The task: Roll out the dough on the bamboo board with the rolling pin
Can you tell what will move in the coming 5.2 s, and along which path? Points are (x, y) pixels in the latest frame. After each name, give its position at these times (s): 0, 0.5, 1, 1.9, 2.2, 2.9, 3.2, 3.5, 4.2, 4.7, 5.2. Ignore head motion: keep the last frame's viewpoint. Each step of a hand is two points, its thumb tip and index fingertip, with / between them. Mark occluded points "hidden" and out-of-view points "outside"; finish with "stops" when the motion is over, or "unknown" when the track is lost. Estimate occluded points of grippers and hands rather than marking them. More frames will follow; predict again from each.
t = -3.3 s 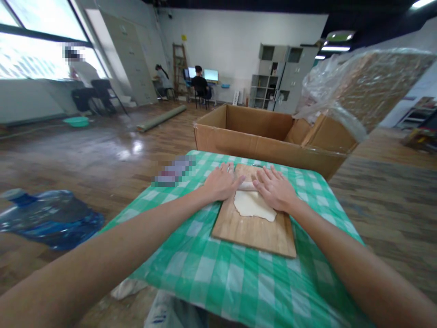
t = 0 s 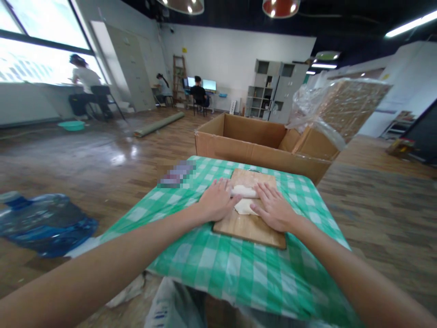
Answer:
wooden rolling pin: (245, 193) (242, 193) (239, 184) (244, 193) (244, 186) (247, 190) (245, 196) (247, 188) (249, 187) (246, 197) (245, 193)
left hand: (241, 197)/(234, 183) (242, 199)/(230, 186) (234, 178)/(228, 172) (239, 193)/(234, 185) (240, 179)/(239, 176) (240, 187)/(235, 177) (239, 202)/(235, 187) (246, 188)/(242, 176) (248, 183)/(240, 171) (239, 205)/(236, 189) (231, 202)/(235, 186)
right hand: (251, 206)/(254, 187) (249, 202)/(251, 183) (243, 180)/(240, 178) (248, 211)/(253, 189) (249, 186)/(251, 178) (249, 200)/(254, 184) (250, 221)/(254, 198) (253, 194)/(254, 184) (254, 190)/(255, 180) (252, 223)/(258, 198) (253, 207)/(258, 187)

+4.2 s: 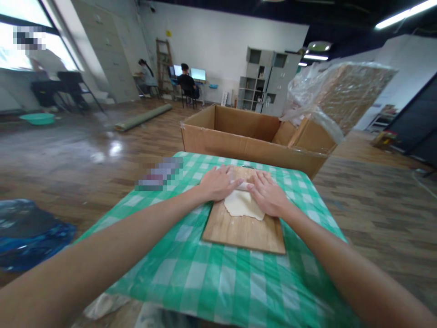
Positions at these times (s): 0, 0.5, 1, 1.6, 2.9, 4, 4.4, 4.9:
wooden rolling pin: (243, 186) (241, 198) (240, 193) (241, 201) (241, 189) (242, 207) (243, 202) (242, 200)
left hand: (242, 181)/(233, 168) (233, 207)/(229, 189) (224, 204)/(228, 185) (222, 231)/(227, 198) (233, 194)/(230, 179) (222, 252)/(225, 205) (229, 233)/(227, 196) (231, 228)/(229, 194)
right hand: (249, 189)/(250, 178) (247, 228)/(254, 198) (249, 209)/(253, 186) (252, 237)/(256, 201) (256, 191)/(250, 180) (256, 256)/(260, 211) (257, 235)/(258, 201) (254, 230)/(259, 197)

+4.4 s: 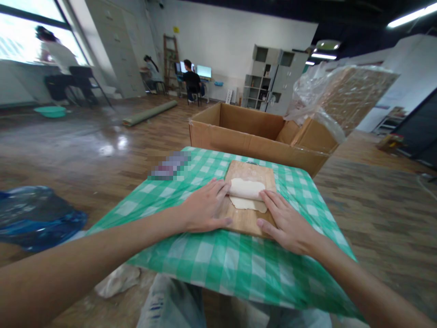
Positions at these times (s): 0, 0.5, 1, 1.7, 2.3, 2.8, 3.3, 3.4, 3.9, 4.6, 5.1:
wooden rolling pin: (246, 193) (246, 192) (246, 200) (246, 188) (246, 201) (247, 202) (247, 191) (247, 193) (247, 207) (247, 212) (245, 211)
left hand: (233, 220)/(232, 188) (234, 216)/(233, 186) (227, 243)/(232, 198) (239, 204)/(233, 181) (227, 238)/(233, 197) (231, 234)/(235, 197) (241, 207)/(236, 184) (240, 213)/(237, 186) (230, 241)/(236, 203) (227, 259)/(234, 211) (226, 256)/(235, 219)
right hand: (258, 222)/(260, 193) (256, 218)/(261, 190) (254, 247)/(262, 203) (255, 206)/(259, 186) (257, 246)/(262, 205) (255, 245)/(262, 205) (254, 204)/(260, 187) (254, 211)/(261, 189) (256, 248)/(263, 208) (255, 269)/(264, 220) (261, 269)/(262, 228)

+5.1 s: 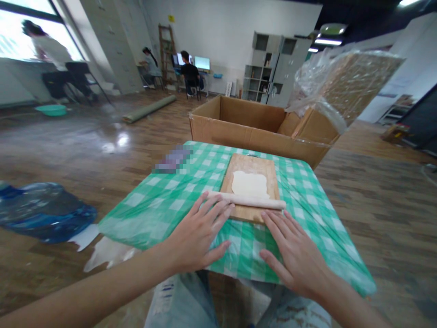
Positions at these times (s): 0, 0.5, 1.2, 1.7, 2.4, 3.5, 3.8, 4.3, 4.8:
wooden rolling pin: (246, 200) (249, 209) (314, 196) (306, 188) (291, 174) (249, 173) (242, 177) (242, 173) (247, 179)
flat sheet of dough: (250, 185) (250, 185) (249, 187) (248, 182) (252, 187) (251, 191) (251, 192) (246, 196) (248, 199)
left hand: (229, 241)/(237, 207) (231, 210)/(235, 205) (244, 187)/(240, 176) (244, 178)/(242, 174) (236, 190)/(241, 187) (229, 164)/(227, 158) (234, 170)/(233, 165) (233, 165)/(229, 151) (241, 174)/(241, 168)
right hand: (262, 252)/(263, 216) (271, 221)/(271, 215) (334, 229)/(331, 223) (321, 220)/(318, 221) (305, 200)/(305, 214) (256, 179)/(260, 182) (250, 179)/(249, 177) (245, 183)/(255, 180) (253, 179)/(255, 178)

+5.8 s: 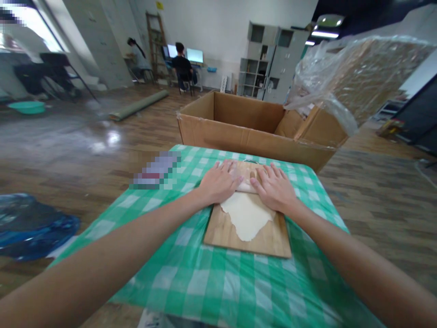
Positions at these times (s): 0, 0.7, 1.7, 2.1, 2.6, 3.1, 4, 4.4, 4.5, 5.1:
left hand: (242, 180)/(241, 175) (243, 180)/(239, 171) (243, 194)/(236, 181) (239, 175)/(238, 168) (243, 197)/(236, 181) (241, 178)/(236, 171) (241, 200)/(235, 185) (235, 182)/(226, 170) (234, 183)/(227, 172) (242, 194)/(237, 179)
right hand: (253, 182)/(258, 170) (253, 179)/(255, 168) (254, 193)/(255, 181) (249, 173)/(252, 163) (251, 199)/(257, 178) (247, 176)/(249, 164) (252, 203)/(258, 183) (245, 176)/(244, 167) (241, 173)/(242, 164) (251, 196)/(257, 177)

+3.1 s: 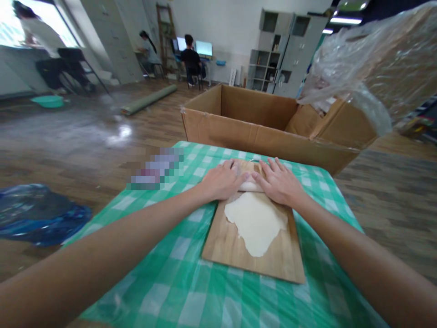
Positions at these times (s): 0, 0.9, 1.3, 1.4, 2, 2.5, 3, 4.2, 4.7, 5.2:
wooden rolling pin: (249, 186) (253, 201) (246, 188) (244, 186) (252, 198) (258, 187) (257, 189) (252, 192) stops
flat sheet of dough: (256, 220) (254, 220) (256, 218) (254, 217) (254, 221) (251, 217) stops
left hand: (247, 180)/(242, 171) (246, 207)/(240, 188) (240, 185)/(231, 171) (239, 185)/(232, 172) (247, 201)/(243, 181) (256, 179)/(252, 169) (253, 181)/(253, 167) (236, 187)/(232, 177) (245, 180)/(240, 171) (244, 186)/(243, 176)
right hand: (254, 179)/(256, 164) (259, 211)/(266, 187) (251, 178)/(250, 168) (247, 174)/(248, 164) (258, 203)/(266, 180) (268, 188)/(265, 178) (264, 193)/(264, 181) (274, 204)/(274, 203) (261, 185)/(256, 177) (259, 188)/(259, 175)

